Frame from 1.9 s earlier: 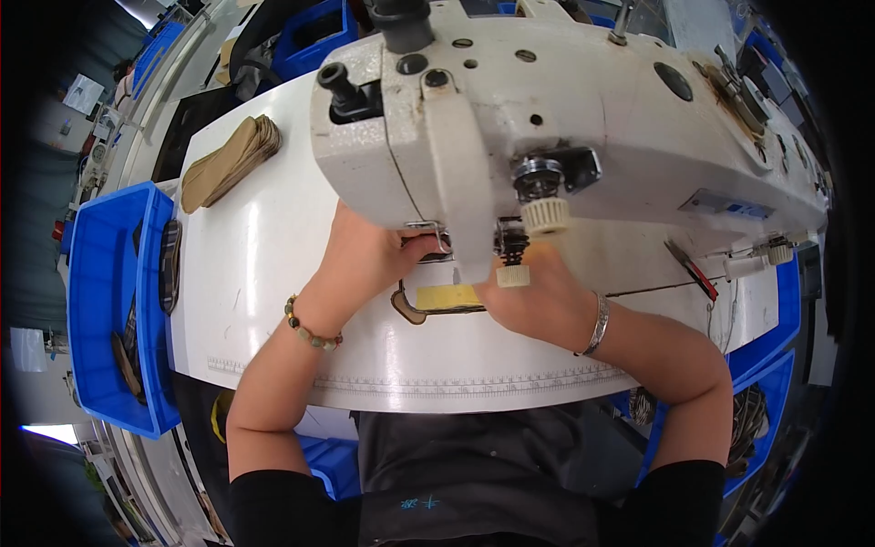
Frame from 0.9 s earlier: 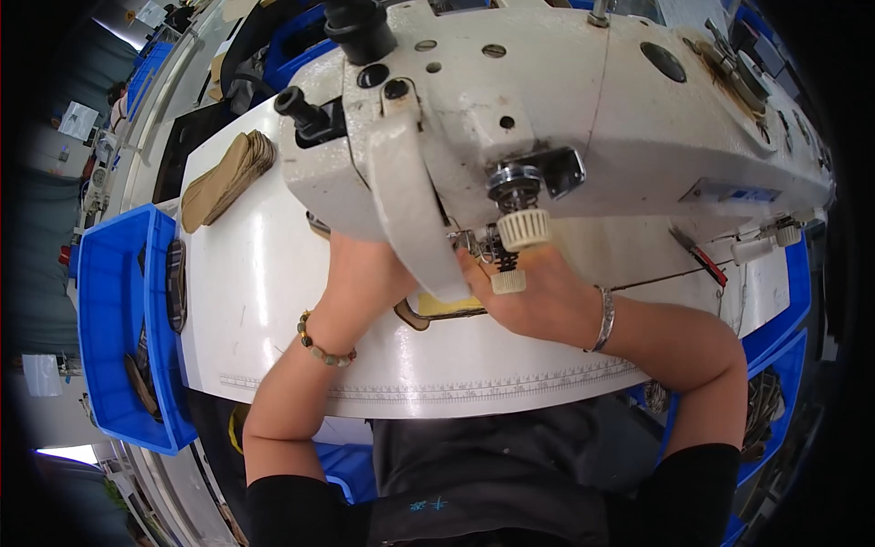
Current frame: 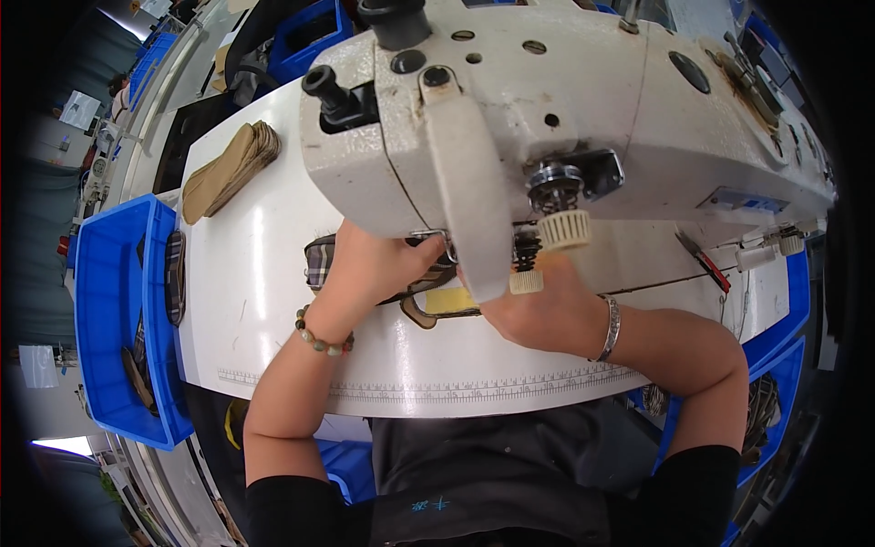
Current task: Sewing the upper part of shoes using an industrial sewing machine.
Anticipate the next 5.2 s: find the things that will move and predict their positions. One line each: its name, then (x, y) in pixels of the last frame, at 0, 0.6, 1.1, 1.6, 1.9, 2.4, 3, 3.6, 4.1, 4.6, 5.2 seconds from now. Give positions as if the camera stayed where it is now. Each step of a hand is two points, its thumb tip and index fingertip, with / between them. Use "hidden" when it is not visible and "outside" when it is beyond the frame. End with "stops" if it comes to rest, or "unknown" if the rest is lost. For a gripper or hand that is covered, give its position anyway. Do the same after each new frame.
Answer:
plaid zippered fabric piece with tan lining: (380, 267) (383, 264) (381, 262) (382, 260) (389, 255) (400, 259) (390, 266) (382, 264) (385, 264) (400, 278) (404, 302)
left hand: (440, 243)/(434, 210) (441, 240)/(432, 212) (438, 243)/(432, 211) (449, 224)/(428, 207) (423, 243)/(416, 210) (393, 249)/(415, 233) (436, 271)/(442, 253) (428, 266)/(447, 254) (426, 278)/(454, 259) (435, 266)/(439, 255) (429, 272)/(442, 254)
right hand: (489, 297)/(464, 274) (493, 287)/(468, 261) (480, 291)/(459, 268) (485, 289)/(465, 259) (486, 289)/(473, 266) (471, 288)/(470, 270) (479, 298)/(473, 287) (486, 310)/(478, 291) (483, 313)/(478, 299) (488, 299)/(470, 278) (478, 298)/(471, 287)

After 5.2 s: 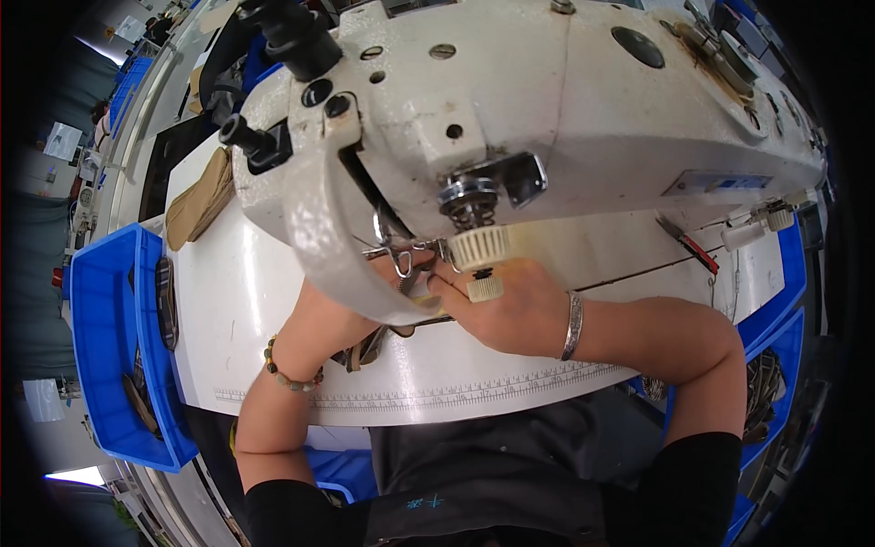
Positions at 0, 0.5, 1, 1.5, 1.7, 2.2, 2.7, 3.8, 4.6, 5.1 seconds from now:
plaid zippered fabric piece with tan lining: (383, 315) (389, 314) (405, 331) (415, 336) (419, 334) (419, 324) (419, 314) (419, 283) (391, 265) (413, 266)
left hand: (404, 283)/(416, 265) (403, 288)/(425, 264) (414, 281)/(422, 264) (416, 283)/(424, 267) (415, 279)/(420, 264) (440, 343)/(406, 336) (420, 331)/(440, 304) (422, 282)/(437, 260) (415, 319)/(426, 299) (422, 313)/(432, 303)
right hand: (457, 304)/(448, 294) (458, 315)/(448, 301) (469, 307)/(452, 288) (456, 322)/(458, 314) (455, 319)/(457, 310) (452, 326)/(452, 308) (473, 377)/(476, 351) (463, 329)/(465, 307) (463, 341)/(467, 323) (465, 349)/(460, 325)

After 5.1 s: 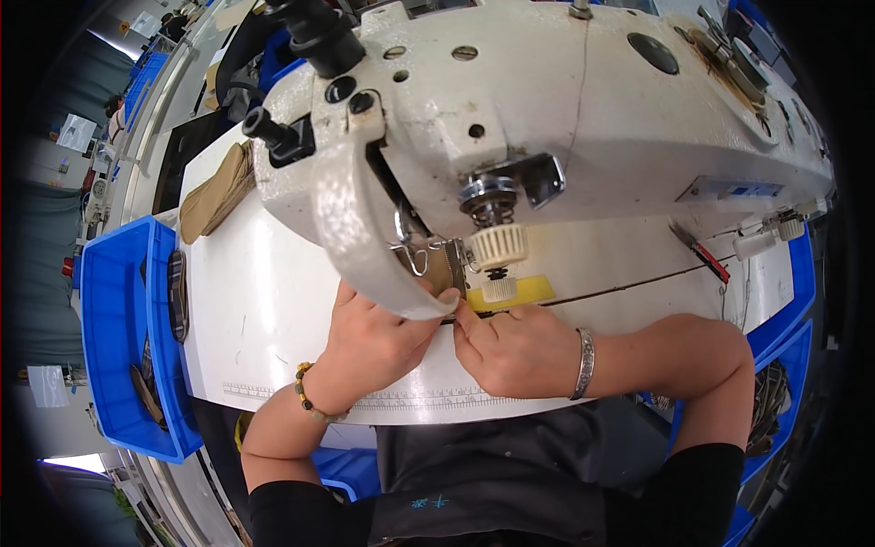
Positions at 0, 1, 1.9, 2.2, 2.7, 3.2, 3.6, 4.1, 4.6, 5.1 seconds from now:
plaid zippered fabric piece with tan lining: (427, 267) (421, 266) (400, 257) (395, 258) (377, 254) (365, 249) stops
left hand: (434, 314)/(444, 304) (434, 278)/(440, 266) (423, 286)/(442, 271) (425, 270)/(428, 266) (433, 269)/(433, 262) (430, 289)/(427, 264) (420, 278)/(431, 263) (410, 277)/(423, 255) (421, 272)/(437, 250) (422, 280)/(438, 253)
right hand: (476, 351)/(471, 326) (471, 327)/(455, 299) (473, 326)/(469, 313) (473, 310)/(476, 307) (475, 306)/(472, 302) (473, 287)/(487, 284) (480, 289)/(488, 274) (475, 282)/(486, 271) (472, 278)/(477, 275) (479, 283)/(468, 268)

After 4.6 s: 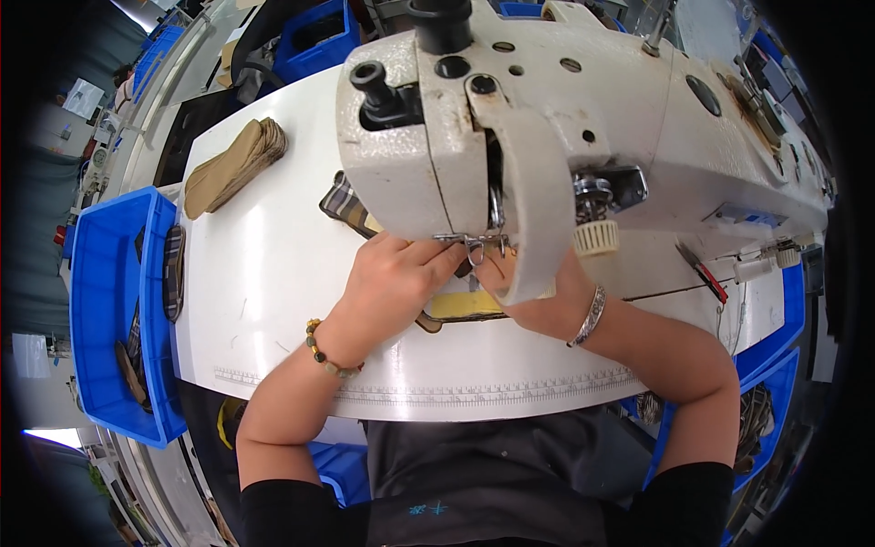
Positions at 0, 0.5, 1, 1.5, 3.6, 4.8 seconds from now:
plaid zippered fabric piece with tan lining: (388, 238) (385, 241) (388, 249) (407, 256) hidden hidden
tan oval fabric piece: hidden hidden hidden hidden (220, 176) (373, 273)
left hand: (435, 269)/(454, 248) (437, 276)/(455, 251) (433, 282)/(452, 259) (432, 283)/(452, 264) (258, 212)/(256, 200) (213, 248)/(198, 248)
right hand: (485, 278)/(490, 276) (492, 284)/(482, 269) (496, 299)/(507, 300) (493, 311)/(505, 311) (621, 368)/(619, 351) (453, 349)/(440, 296)

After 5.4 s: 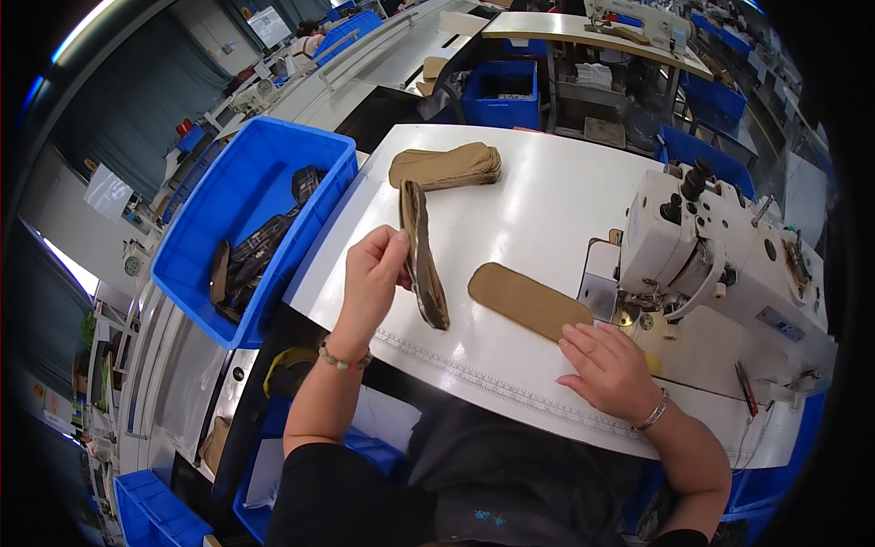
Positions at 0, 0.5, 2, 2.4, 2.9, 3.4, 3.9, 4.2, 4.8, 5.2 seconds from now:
plaid zippered fabric piece: (422, 257) (552, 381) (546, 402) (540, 408) (540, 401) (550, 402) (545, 404) (543, 403) (541, 404) (530, 402)
left hand: (403, 232)/(409, 258) (507, 358)/(500, 353) (544, 389)/(550, 378) (545, 387)/(552, 378) (543, 384)/(546, 384) (545, 393)/(553, 393) (546, 391)/(557, 380) (543, 393)/(553, 381) (543, 395)/(550, 382) (517, 368)/(521, 372)
right hand: (563, 383)/(571, 344) (562, 407)/(555, 385) (555, 376)/(556, 383) (556, 377)/(568, 373) (557, 388)/(562, 384) (560, 378)/(560, 383) (569, 363)/(564, 377) (570, 366)/(563, 379) (569, 369)/(561, 378) (547, 392)/(548, 395)

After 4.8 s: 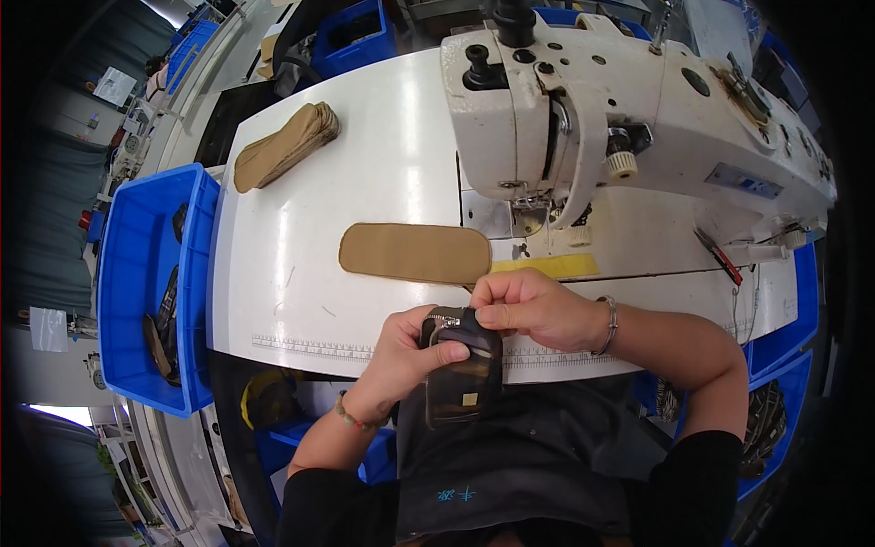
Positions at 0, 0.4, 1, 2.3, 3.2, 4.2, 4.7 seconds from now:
plaid zippered fabric piece: (461, 364) (450, 364) (426, 270) (431, 282) (443, 294) (446, 296) (434, 262)
tan oval fabric piece: (414, 254) (414, 254) hidden (429, 295) (440, 312) (436, 320) (424, 265)
left hand: (466, 348)/(471, 329) (423, 330)/(433, 330) (495, 252)/(491, 249) (497, 239)/(486, 234) (490, 249)/(477, 243) (481, 242)/(482, 227) (491, 196)/(489, 195)
right hand: (479, 313)/(476, 324) (466, 346)/(471, 346) (496, 334)/(490, 299) (520, 282)/(518, 271) (529, 293)/(534, 288) (536, 291)/(544, 292) (527, 271)/(528, 266)

